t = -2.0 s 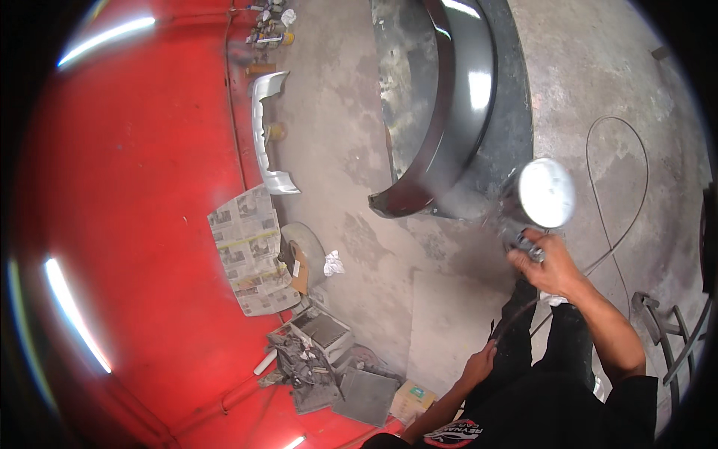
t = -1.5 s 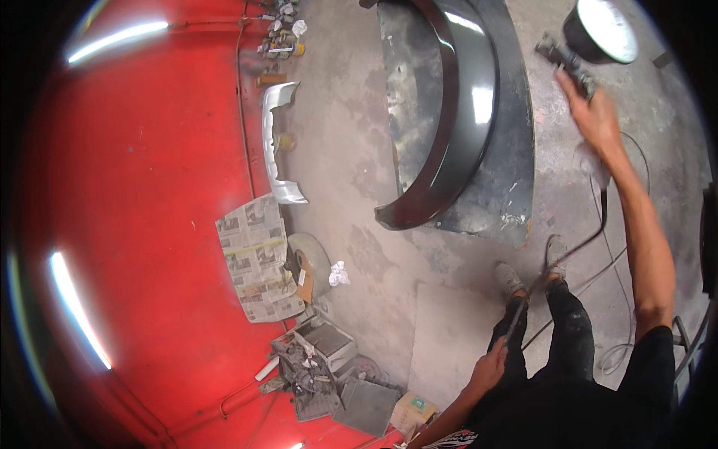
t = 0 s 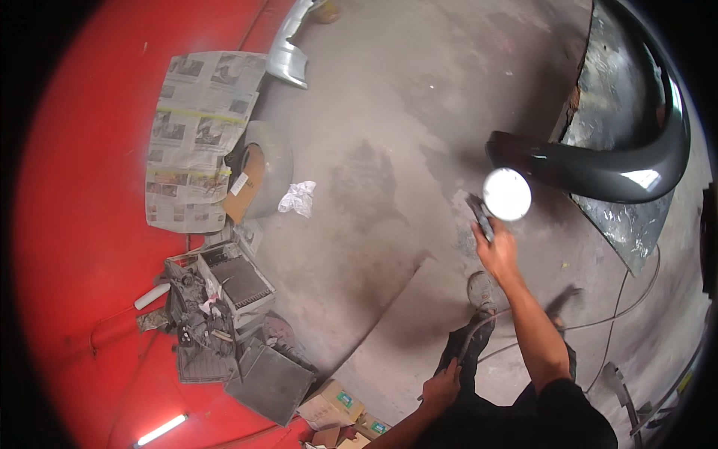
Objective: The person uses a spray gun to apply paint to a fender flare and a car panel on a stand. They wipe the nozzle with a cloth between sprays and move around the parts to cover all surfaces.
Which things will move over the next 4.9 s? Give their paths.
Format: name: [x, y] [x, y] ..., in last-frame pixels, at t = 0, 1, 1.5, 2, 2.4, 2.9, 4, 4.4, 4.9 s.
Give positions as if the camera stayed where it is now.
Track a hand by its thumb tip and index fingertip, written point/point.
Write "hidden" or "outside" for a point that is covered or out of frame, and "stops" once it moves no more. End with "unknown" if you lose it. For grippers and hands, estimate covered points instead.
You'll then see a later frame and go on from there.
metal paint spray gun: [494, 207] [473, 211] [564, 283] [586, 286] [622, 270] hidden hidden hidden hidden
dark red air hose: [485, 321] [423, 303] [440, 298] [472, 311] [523, 346] [640, 300] outside hidden hidden
left hand: [460, 370]/[454, 361] [384, 340]/[382, 329] [386, 325]/[387, 314] [379, 319]/[380, 309] [418, 350]/[414, 337] [525, 321]/[517, 309] [658, 369]/[656, 359] [661, 394]/[659, 386] [637, 423]/[635, 412]
right hand: [476, 225]/[486, 222] [460, 228]/[466, 225] [528, 277]/[540, 278] [558, 284]/[569, 280] [609, 301]/[601, 285] unknown

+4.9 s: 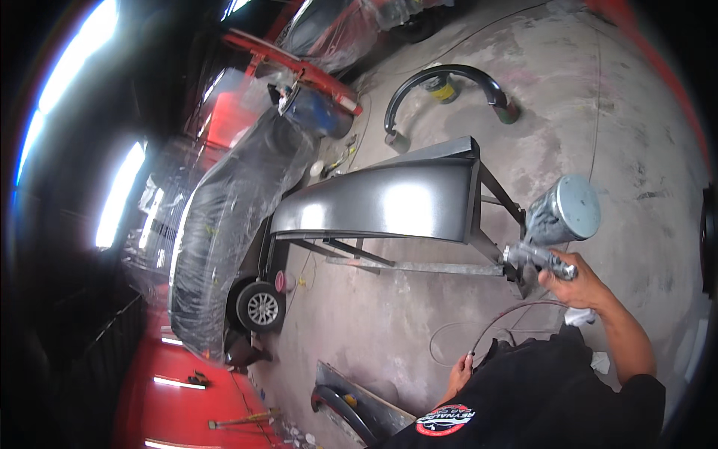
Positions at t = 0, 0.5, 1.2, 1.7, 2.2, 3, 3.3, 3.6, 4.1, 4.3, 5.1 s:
metal paint spray gun: [545, 238] [555, 146] [554, 250] [556, 333] [389, 298] [449, 348] [405, 337] [325, 295] [274, 267] [278, 257] [279, 255]
dark red air hose: [514, 309] [536, 290] [501, 332] [452, 360] [391, 317] [387, 308] [372, 305] [341, 292] [306, 283] [305, 282] [307, 291]
left hand: [470, 357]/[472, 357] [479, 376]/[482, 372] [454, 386]/[459, 384] [424, 389]/[430, 389] [387, 345]/[393, 344] [368, 299]/[374, 296] [362, 293]/[368, 291] [346, 288]/[351, 286] [324, 294]/[330, 294] [321, 297]/[326, 296] [315, 288]/[320, 287]
right hand: [539, 274]/[540, 269] [549, 165]/[552, 187] [540, 279]/[547, 272] [531, 325]/[529, 328] [368, 312]/[386, 303] [439, 333]/[446, 326] [397, 321]/[406, 320] [319, 292]/[330, 294] [272, 270]/[278, 268] [274, 265]/[280, 262] [275, 261]/[290, 263]

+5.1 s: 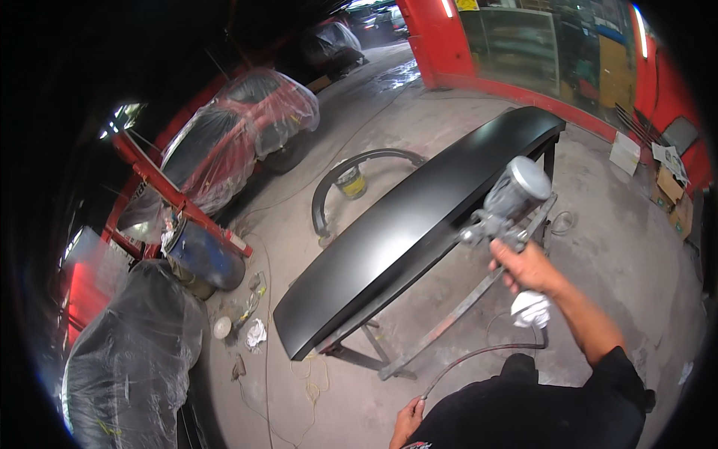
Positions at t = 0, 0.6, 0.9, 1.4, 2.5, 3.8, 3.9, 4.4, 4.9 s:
metal paint spray gun: [501, 211] [601, 114] [609, 107] [572, 97] [271, 305] [604, 116] [610, 117] [579, 103] [423, 177]
dark red air hose: [485, 350] [585, 230] [585, 221] [583, 248] [425, 378] [576, 223] [580, 221] [577, 243] [487, 317]
left hand: [422, 402]/[422, 399] [511, 299]/[503, 304] [522, 290]/[516, 291] [509, 320]/[505, 318] [429, 424]/[426, 419] [508, 288]/[501, 288] [510, 287]/[503, 288] [499, 315]/[493, 312] [446, 371]/[443, 364]
right hand: [493, 243]/[494, 252] [595, 118]/[596, 132] [598, 114]/[605, 121] [572, 113]/[580, 131] [272, 328]/[301, 334] [595, 117]/[597, 132] [599, 117]/[602, 134] [575, 115]/[580, 133] [422, 195]/[441, 213]

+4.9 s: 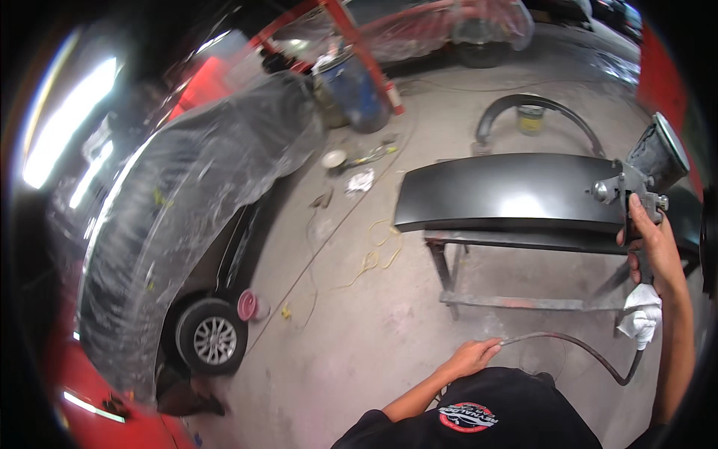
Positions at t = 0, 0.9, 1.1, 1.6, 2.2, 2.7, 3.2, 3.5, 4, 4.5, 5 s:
metal paint spray gun: [641, 177] [577, 153] [682, 185] hidden hidden hidden [569, 139] [455, 140] [600, 137] hidden hidden
dark red air hose: [574, 341] [560, 332] [609, 346] [684, 334] [688, 328] [652, 344] [555, 327] [520, 336] [584, 329] [674, 343] [689, 329]
left hand: [496, 348]/[498, 340] [472, 356]/[472, 349] [516, 347]/[515, 339] [613, 318]/[609, 312] [623, 311]/[617, 306] [560, 331]/[557, 326] [488, 346]/[489, 339] [464, 369]/[466, 361] [499, 353]/[500, 347] [602, 336]/[598, 331] [629, 321]/[623, 316]
right hand: [633, 191]/[628, 221] [564, 176]/[563, 198] [675, 196]/[667, 223] unknown

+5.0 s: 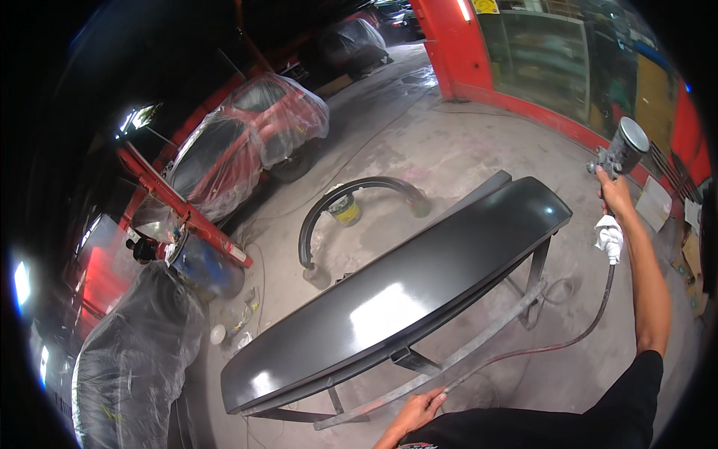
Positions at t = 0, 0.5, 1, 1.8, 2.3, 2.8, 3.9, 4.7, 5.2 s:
metal paint spray gun: [616, 157] [548, 168] [250, 312] [184, 401] [394, 363] [492, 432] outside [208, 419] [200, 413]
dark red air hose: [550, 348] [510, 387] [352, 444] outside outside outside outside [218, 383] [213, 370]
left hand: [445, 395]/[445, 387] [420, 416]/[422, 407] outside/[344, 445] outside outside outside/[336, 447] [232, 423]/[240, 422] [224, 361]/[231, 359] [219, 339]/[227, 337]
right hand: [597, 166]/[601, 177] [527, 194]/[541, 211] [246, 334]/[280, 331] [187, 419]/[200, 418] [381, 378]/[403, 382] [474, 445]/[485, 442] outside [206, 407]/[212, 407] [199, 402]/[205, 401]

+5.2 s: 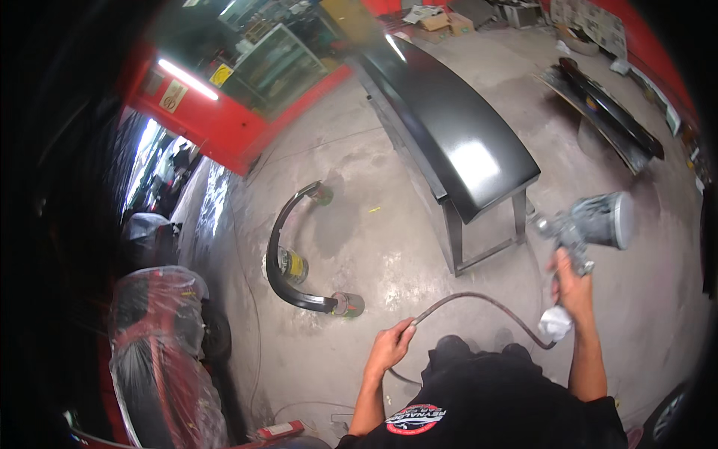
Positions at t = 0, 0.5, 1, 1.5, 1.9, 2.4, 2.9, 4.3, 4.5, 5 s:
metal paint spray gun: [577, 229] [576, 293] [488, 335] [439, 314] [404, 333] [434, 212] [468, 222] [354, 20] [352, 27] [366, 29]
dark red air hose: [482, 296] [420, 273] [392, 251] [406, 208] [407, 211] [409, 197] [400, 208] [350, 100] [347, 101] [359, 112]
left hand: [414, 326]/[411, 319] [370, 288]/[372, 283] [356, 235]/[362, 232] [381, 171]/[390, 169] [408, 159]/[412, 163] [393, 174]/[396, 180] [379, 179]/[384, 185] [342, 153]/[345, 159] [332, 157]/[337, 162] [344, 151]/[349, 156]
right hand: [560, 249]/[554, 270] [553, 289]/[543, 298] [473, 323]/[473, 318] [430, 291]/[435, 286] [405, 309]/[417, 302] [406, 186]/[417, 200] [441, 196]/[440, 213] [345, 27]/[353, 36] [343, 35]/[349, 43] [353, 33]/[360, 45]

